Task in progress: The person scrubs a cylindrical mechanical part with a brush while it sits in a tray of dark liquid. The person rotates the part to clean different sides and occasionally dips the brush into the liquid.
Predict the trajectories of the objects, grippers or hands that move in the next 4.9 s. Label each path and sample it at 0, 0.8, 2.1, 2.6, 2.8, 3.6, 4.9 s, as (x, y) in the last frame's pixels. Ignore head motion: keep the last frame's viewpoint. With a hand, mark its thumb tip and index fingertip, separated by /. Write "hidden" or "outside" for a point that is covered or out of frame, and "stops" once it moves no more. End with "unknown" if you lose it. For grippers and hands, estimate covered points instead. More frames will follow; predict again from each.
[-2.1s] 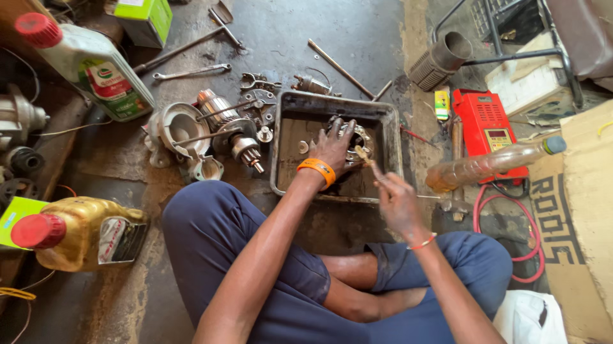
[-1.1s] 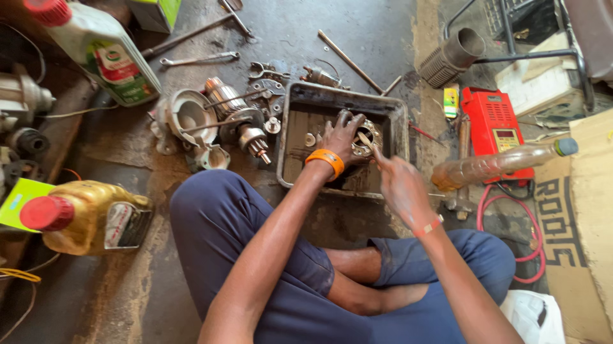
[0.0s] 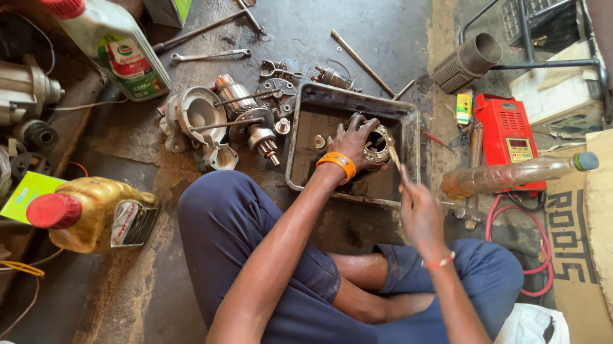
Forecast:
small cleaning brush: (399, 166) (393, 174) (396, 175) (387, 184) (390, 185) (398, 175) (399, 184)
right hand: (403, 189)/(400, 174) (399, 190)/(396, 171) (394, 195)/(393, 187) (389, 200)/(388, 189) (392, 202)/(394, 181) (398, 196)/(398, 181) (398, 201)/(401, 182)

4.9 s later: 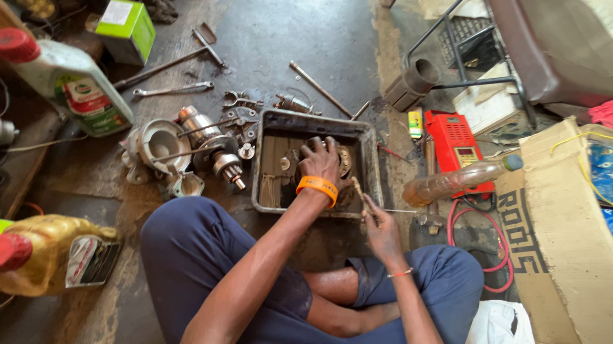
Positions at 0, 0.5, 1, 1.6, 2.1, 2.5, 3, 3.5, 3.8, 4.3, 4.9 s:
small cleaning brush: (362, 196) (359, 185) (375, 185) (357, 181) (360, 183) (356, 186) (361, 161) (367, 174) (364, 189) (343, 190) (356, 188)
left hand: (349, 184)/(326, 136) (338, 194)/(338, 139) (342, 197)/(336, 138) (344, 184)/(337, 139) (344, 185)/(336, 138) (342, 186)/(337, 139) (345, 190)/(336, 139) (343, 188)/(336, 139) (336, 195)/(342, 135) (337, 193)/(338, 138) (345, 196)/(332, 137)
right hand: (363, 211)/(364, 194) (367, 196)/(363, 196) (380, 205)/(377, 187) (363, 202)/(358, 181) (366, 203)/(363, 190) (366, 200)/(362, 194) (374, 177)/(368, 166) (380, 189)/(373, 175) (373, 200)/(366, 183) (356, 204)/(352, 193) (364, 203)/(359, 188)

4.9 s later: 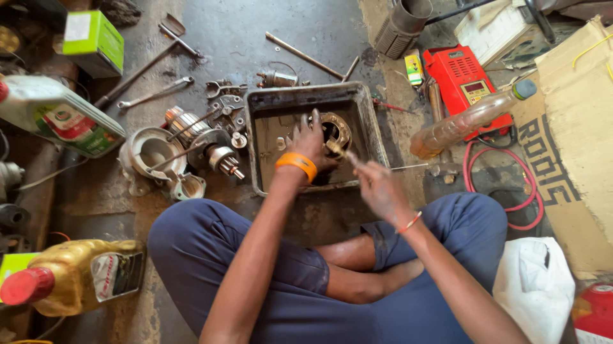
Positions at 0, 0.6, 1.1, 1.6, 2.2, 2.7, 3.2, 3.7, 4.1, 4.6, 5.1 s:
small cleaning brush: (348, 156) (352, 152) (344, 159) (356, 147) (367, 141) (354, 148) (353, 155) (347, 151) (347, 135) (352, 137) (350, 132)
left hand: (339, 166)/(314, 105) (335, 160)/(329, 104) (333, 165)/(330, 106) (329, 176)/(335, 109) (343, 166)/(331, 106) (337, 157)/(334, 106) stops
right hand: (358, 171)/(350, 155) (355, 172)/(353, 162) (359, 171)/(355, 161) (367, 164)/(363, 149) (371, 160)/(370, 141) (363, 169)/(356, 151) (360, 170)/(354, 155) (358, 164)/(355, 157) (358, 159)/(352, 142) (361, 153)/(356, 135) (355, 147)/(354, 131)

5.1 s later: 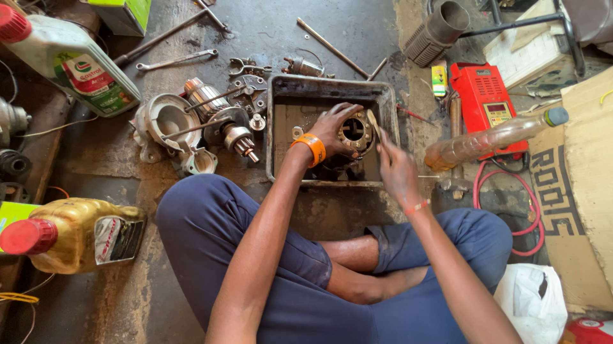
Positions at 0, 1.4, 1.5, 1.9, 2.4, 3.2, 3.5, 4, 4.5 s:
small cleaning brush: (378, 132) (368, 154) (360, 164) (356, 166) (351, 140) (350, 140) (354, 147) (341, 139) (363, 126)
left hand: (354, 155)/(362, 105) (341, 150)/(351, 101) (341, 149)/(352, 102) (342, 151)/(351, 101) (341, 147)/(351, 101) (341, 150)/(351, 109) (342, 149)/(348, 108) (348, 147)/(348, 102) (346, 149)/(348, 108)
right hand: (381, 148)/(382, 131) (372, 181)/(366, 177) (369, 182)/(364, 174) (362, 182)/(361, 177) (365, 160)/(361, 156) (357, 158)/(351, 148) (364, 159)/(355, 148) (352, 152)/(349, 147) (366, 146)/(367, 135)

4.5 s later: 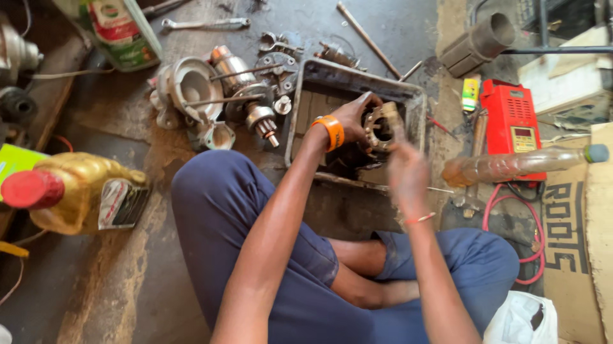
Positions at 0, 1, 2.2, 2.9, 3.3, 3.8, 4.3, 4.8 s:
small cleaning brush: (396, 127) (400, 144) (407, 147) (403, 166) (403, 159) (404, 158) (393, 171) (409, 144)
right hand: (395, 148)/(397, 136) (403, 159)/(403, 147) (407, 168)/(410, 153) (403, 179)/(404, 166) (393, 181)/(392, 174) (401, 183)/(400, 173) (394, 183)/(395, 169) (406, 169)/(404, 162)

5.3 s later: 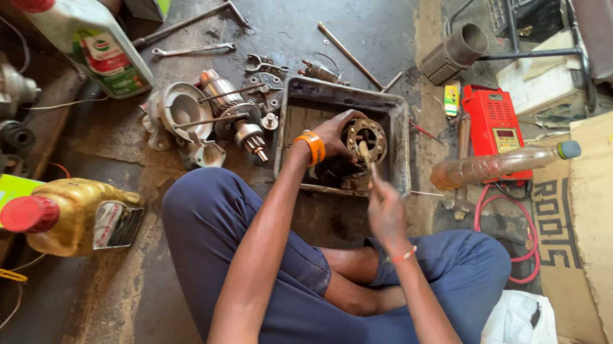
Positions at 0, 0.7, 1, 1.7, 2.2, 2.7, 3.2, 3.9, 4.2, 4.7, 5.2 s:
small cleaning brush: (371, 163) (363, 163) (365, 170) (367, 141) (364, 143) (358, 148) (378, 143) (386, 144) (390, 139) (381, 158) (394, 162)
right hand: (375, 185)/(376, 174) (367, 182)/(365, 172) (367, 185)/(364, 174) (371, 160)/(371, 145) (370, 161)/(369, 151) (368, 157)/(365, 152) (384, 157)/(382, 152) (390, 167)/(392, 150) (395, 160)/(395, 146) (380, 177)/(380, 166) (391, 184)/(394, 172)

